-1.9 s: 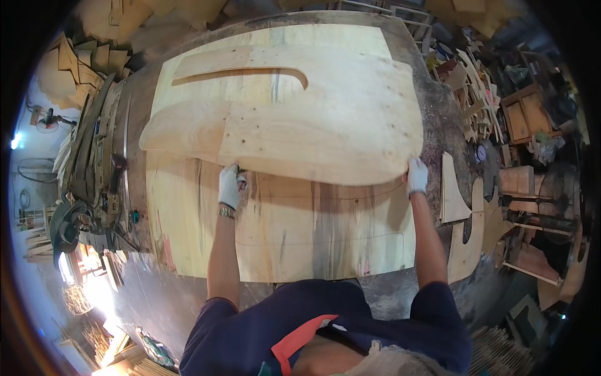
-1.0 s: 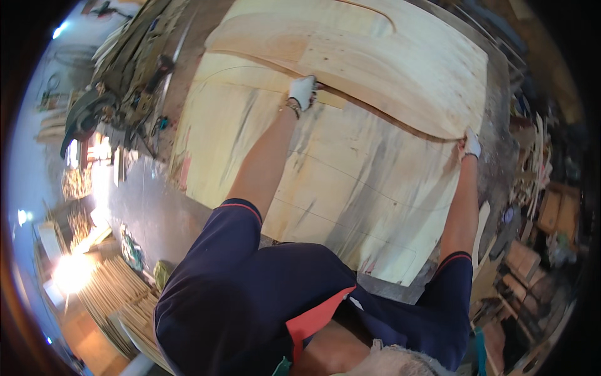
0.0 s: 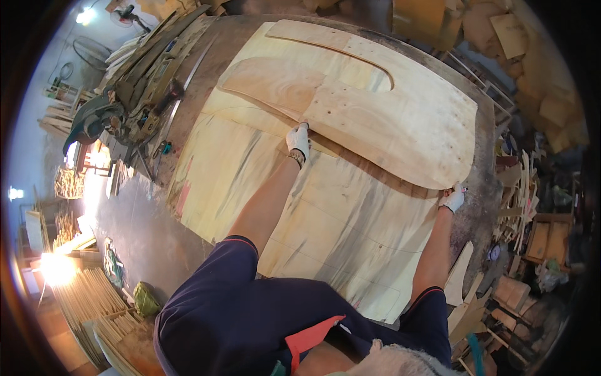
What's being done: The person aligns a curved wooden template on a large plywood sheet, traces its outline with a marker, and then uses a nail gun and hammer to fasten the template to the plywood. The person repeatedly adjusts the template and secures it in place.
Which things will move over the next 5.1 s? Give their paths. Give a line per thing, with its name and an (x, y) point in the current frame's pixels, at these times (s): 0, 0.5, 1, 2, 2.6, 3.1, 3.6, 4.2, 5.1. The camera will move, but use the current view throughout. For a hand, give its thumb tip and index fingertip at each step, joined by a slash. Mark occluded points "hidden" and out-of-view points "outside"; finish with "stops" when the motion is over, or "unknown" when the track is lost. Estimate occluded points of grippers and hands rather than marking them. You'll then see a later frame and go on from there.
large curved plywood template with slot: (362, 111) (363, 119) (362, 110) (361, 115) (343, 170) (378, 215) (372, 200) (370, 209) (368, 203)
left hand: (304, 120)/(307, 126) (298, 132)/(298, 139) (301, 127)/(301, 131) (300, 120)/(306, 129) (263, 148)/(266, 152) (342, 131)/(338, 138) (311, 233)/(310, 233) (307, 266)/(305, 274) (292, 272)/(284, 252)
right hand: (455, 181)/(456, 185) (449, 190)/(450, 187) (452, 180)/(449, 182) (454, 178)/(453, 183) (383, 276)/(376, 288) (327, 318)/(323, 319) (403, 320)/(399, 323) (408, 303)/(402, 304) (381, 315)/(400, 307)

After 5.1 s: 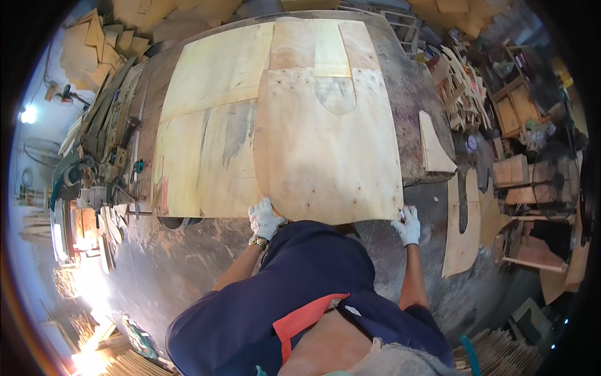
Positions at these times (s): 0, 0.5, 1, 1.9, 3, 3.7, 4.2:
large curved plywood template with slot: (315, 122) (300, 118) (308, 105) (313, 112) (314, 113) (310, 119) (303, 159)
left hand: (284, 219)/(268, 202) (259, 190)/(254, 188) (252, 179)/(246, 175) (265, 178)/(255, 171) (290, 233)/(299, 232) (327, 226)/(331, 229) (322, 261)/(330, 260)
right hand: (392, 223)/(403, 205) (391, 215)/(395, 200) (391, 208)/(392, 194) (396, 200)/(397, 197) (388, 171)/(386, 172) (380, 187)/(375, 185) (360, 248)/(362, 252)

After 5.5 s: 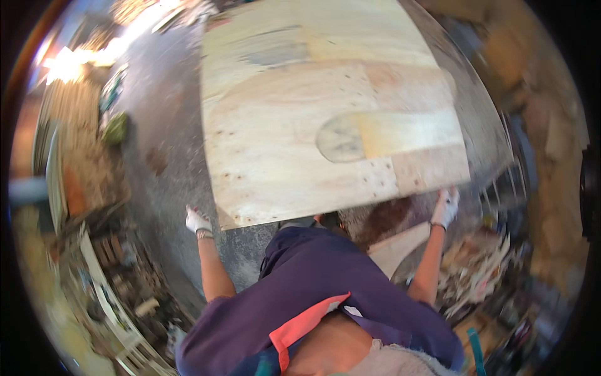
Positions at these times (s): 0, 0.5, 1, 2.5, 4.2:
large curved plywood template with slot: (329, 103) (323, 111) (318, 112) (363, 131) (329, 71)
left hand: (191, 208)/(195, 206) (205, 195)/(206, 191) (199, 200)/(206, 204) (197, 134)/(199, 137) (266, 145)/(280, 130)
right hand: (443, 189)/(449, 186) (463, 157)/(477, 158) (464, 156)/(469, 162) (470, 260)/(469, 263) (320, 244)/(329, 247)

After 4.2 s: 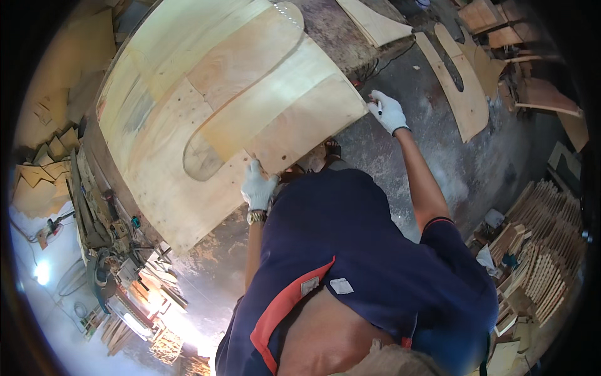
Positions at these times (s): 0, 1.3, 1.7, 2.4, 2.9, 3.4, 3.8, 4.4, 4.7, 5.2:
large curved plywood template with slot: (183, 127) (181, 145) (187, 141) (193, 130) (175, 141) stops
white marker pen: (379, 107) hidden hidden hidden (369, 86) (374, 116) (368, 112) (371, 112) stops
left hand: (270, 174)/(253, 162) (181, 246)/(182, 247) (184, 246)/(185, 245) (192, 248)/(192, 246) (187, 253)/(184, 251) stops
right hand: (370, 103)/(372, 93) (367, 70)/(371, 59) (367, 69)/(375, 61) (369, 86)/(368, 71) (364, 91)/(363, 81) (369, 118)/(366, 99) (360, 94)/(361, 97) (366, 108)/(369, 99) (367, 105)/(369, 100) (365, 104)/(365, 105)

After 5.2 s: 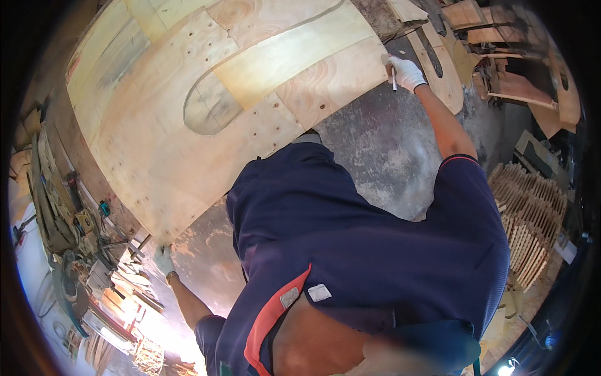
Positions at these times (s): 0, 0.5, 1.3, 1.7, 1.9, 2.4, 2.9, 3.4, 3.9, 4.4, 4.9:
large curved plywood template with slot: (178, 85) (177, 82) (187, 76) (189, 86) (195, 83) (181, 77) stops
stack of small curved plywood pieces: (400, 2) (400, 2) (400, 2) (400, 2) (400, 2) (400, 2) (391, 0) outside outside outside outside
white marker pen: (394, 80) (391, 72) (378, 53) (372, 43) (366, 39) (345, 24) (406, 26) (375, 11) (392, 15) (395, 13) (372, 10)
left hand: (167, 244)/(165, 244) (164, 245)/(165, 242) (160, 238)/(163, 238) (151, 219)/(150, 222) (153, 222)/(151, 224) (175, 131)/(169, 124) (360, 32)/(359, 27) (355, 40)/(353, 35) (365, 28)/(359, 27) (360, 31)/(352, 33) (357, 27)/(346, 28)
right hand: (389, 68)/(389, 69) (389, 63)/(393, 57) (379, 42)/(385, 34) (359, 13)/(363, 5) (353, 15)/(360, 5) (346, 19)/(349, 10) (406, 25)/(406, 17) (372, 10)/outside (386, 18)/(390, 6) (386, 17)/(393, 6) (369, 13)/outside

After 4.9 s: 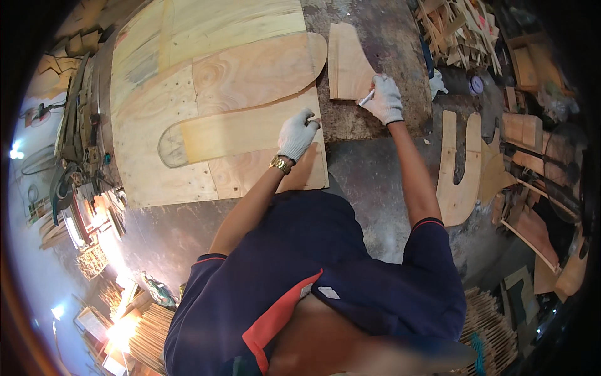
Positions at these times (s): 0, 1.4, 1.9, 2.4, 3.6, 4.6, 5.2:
stack of small curved plywood pieces: (349, 68) (348, 56) (347, 50) (345, 44) (341, 39) (314, 103) (314, 103)
white marker pen: (366, 98) (387, 53) (398, 54) (384, 51) (383, 61) (362, 203) (352, 162)
left hand: (318, 120)/(311, 116) (317, 121)/(307, 110) (329, 102)/(317, 96) (325, 99)/(315, 96) (318, 57)/(304, 53) (300, 80)/(291, 65) (265, 177)/(260, 157)
right hand: (362, 100)/(374, 86) (386, 50)/(392, 46) (393, 54)/(397, 51) (389, 50)/(391, 47) (387, 54)/(390, 54) (366, 187)/(362, 186) (336, 154)/(333, 150)

